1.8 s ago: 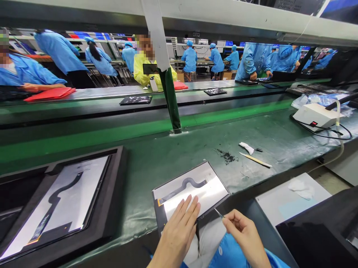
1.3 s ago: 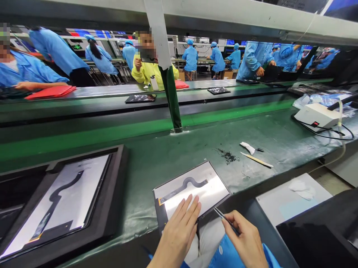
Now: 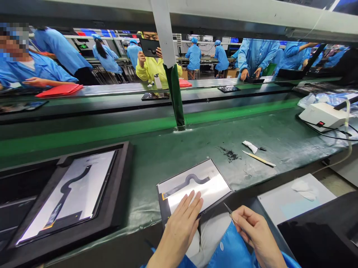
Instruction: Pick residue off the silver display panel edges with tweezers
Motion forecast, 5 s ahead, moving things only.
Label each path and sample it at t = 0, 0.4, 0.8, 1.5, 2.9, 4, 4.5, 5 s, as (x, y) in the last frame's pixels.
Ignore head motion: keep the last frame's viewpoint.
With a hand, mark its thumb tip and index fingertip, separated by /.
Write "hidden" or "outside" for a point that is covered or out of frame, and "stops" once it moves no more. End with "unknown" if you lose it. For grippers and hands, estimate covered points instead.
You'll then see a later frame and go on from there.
metal tweezers: (229, 211) (225, 215) (225, 215) (219, 216) (223, 210) (221, 221) (220, 218) (218, 213)
left hand: (192, 214)/(204, 200) (192, 214)/(204, 199) (191, 214)/(204, 199) (191, 214)/(204, 199) (205, 213)/(207, 203) (202, 208)/(208, 214) (202, 206)/(207, 212) (206, 197)/(209, 204)
right hand: (230, 211)/(234, 225) (223, 217)/(224, 224) (223, 219)/(223, 224) (218, 215)/(226, 228) (223, 211)/(228, 223) (217, 214)/(220, 224) (219, 212)/(219, 222) (220, 213)/(216, 224)

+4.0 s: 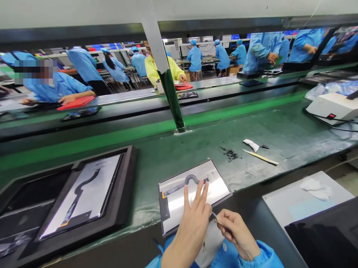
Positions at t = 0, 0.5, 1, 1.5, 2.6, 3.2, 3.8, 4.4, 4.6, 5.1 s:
metal tweezers: (220, 222) (219, 218) (217, 213) (218, 214) (222, 211) (225, 209) (223, 210) (219, 211) (218, 214) (216, 213)
left hand: (202, 208)/(208, 215) (201, 206)/(207, 212) (205, 198)/(209, 204) (191, 216)/(199, 198) (188, 215)/(199, 197) (189, 216)/(198, 197) (198, 214)/(202, 200) (204, 202)/(208, 208) (206, 201)/(209, 207) (208, 199)/(210, 204)
right hand: (215, 214)/(220, 224) (217, 212)/(220, 222) (218, 214)/(216, 224) (220, 213)/(216, 225) (224, 210)/(220, 222) (226, 208)/(223, 222) (223, 208)/(220, 221) (218, 211)/(222, 221) (216, 214)/(221, 228) (217, 214)/(221, 225)

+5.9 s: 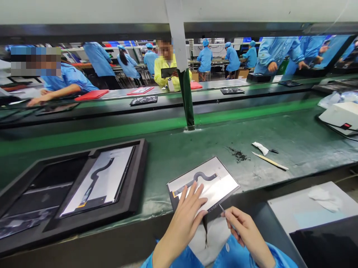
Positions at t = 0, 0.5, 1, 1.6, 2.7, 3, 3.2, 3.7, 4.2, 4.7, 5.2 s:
metal tweezers: (224, 211) (223, 212) (227, 220) (225, 216) (225, 223) (225, 224) (224, 223) (224, 220) stops
left hand: (204, 210)/(208, 202) (214, 238)/(222, 230) (225, 212)/(230, 209) (224, 211)/(229, 212) (221, 210)/(226, 214) (222, 212)/(223, 216) (220, 211)/(225, 213) (221, 212)/(225, 214) (222, 210)/(224, 215) stops
right hand: (225, 210)/(224, 222) (225, 213)/(228, 225) (227, 210)/(228, 231) (228, 214)/(226, 231) (227, 218)/(224, 233) (222, 226)/(228, 238) (225, 221)/(222, 235) (225, 222)/(224, 235) (227, 220)/(231, 236) (226, 224)/(229, 234) (227, 217)/(228, 232)

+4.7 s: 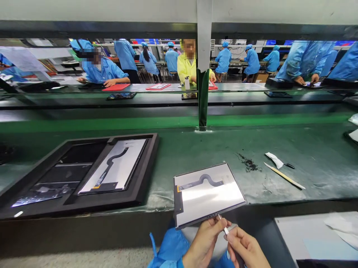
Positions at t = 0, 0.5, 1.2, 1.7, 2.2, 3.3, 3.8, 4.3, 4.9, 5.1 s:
right hand: (228, 234)/(229, 245) (230, 228)/(228, 242) (232, 228)/(226, 243) (230, 230)/(226, 245) (227, 235)/(225, 245) (230, 231)/(226, 248) (231, 232)/(221, 246) stops

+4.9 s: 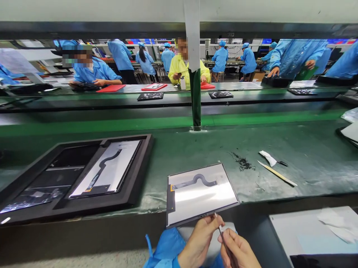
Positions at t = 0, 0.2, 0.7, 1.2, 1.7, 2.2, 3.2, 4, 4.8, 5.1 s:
metal tweezers: (222, 234) (222, 232) (222, 232) (223, 232) (223, 228) (223, 230) (229, 226) (229, 151) (239, 153) (243, 153)
pointed bamboo stick: (277, 174) (277, 174) (277, 174) (277, 174) (277, 174) (277, 174) (277, 174) (264, 163) (248, 163) (244, 159)
left hand: (221, 217)/(222, 224) (220, 219)/(223, 221) (220, 217)/(223, 222) (221, 217)/(222, 222) (223, 216)/(223, 221) (224, 217)/(223, 223) (224, 217)/(224, 228) (236, 150)/(234, 158) (246, 155)/(243, 158) (248, 154)/(244, 156)
right hand: (224, 231)/(218, 245) (225, 229)/(217, 244) (226, 229)/(218, 244) (226, 229)/(218, 242) (226, 231)/(220, 242) (226, 228)/(218, 241) (234, 229)/(224, 240) (270, 163)/(264, 166) (256, 166)/(246, 167) (248, 163)/(242, 161)

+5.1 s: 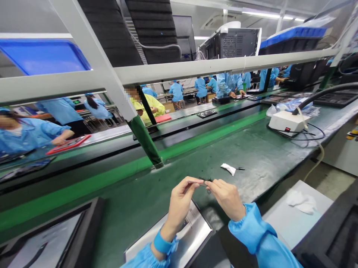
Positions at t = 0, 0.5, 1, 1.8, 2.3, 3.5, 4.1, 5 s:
metal tweezers: (196, 182) (186, 182) (192, 192) outside (213, 262) (211, 261) stops
pointed bamboo stick: (206, 183) (222, 175) (236, 180) stops
left hand: (199, 182)/(199, 183) (191, 183)/(189, 182) (191, 194)/(192, 193) outside outside/(198, 250) outside/(196, 250) stops
right hand: (210, 186)/(206, 186) (223, 176)/(219, 174) (203, 191)/(198, 199) outside (216, 267)/(211, 264) (214, 264)/outside stops

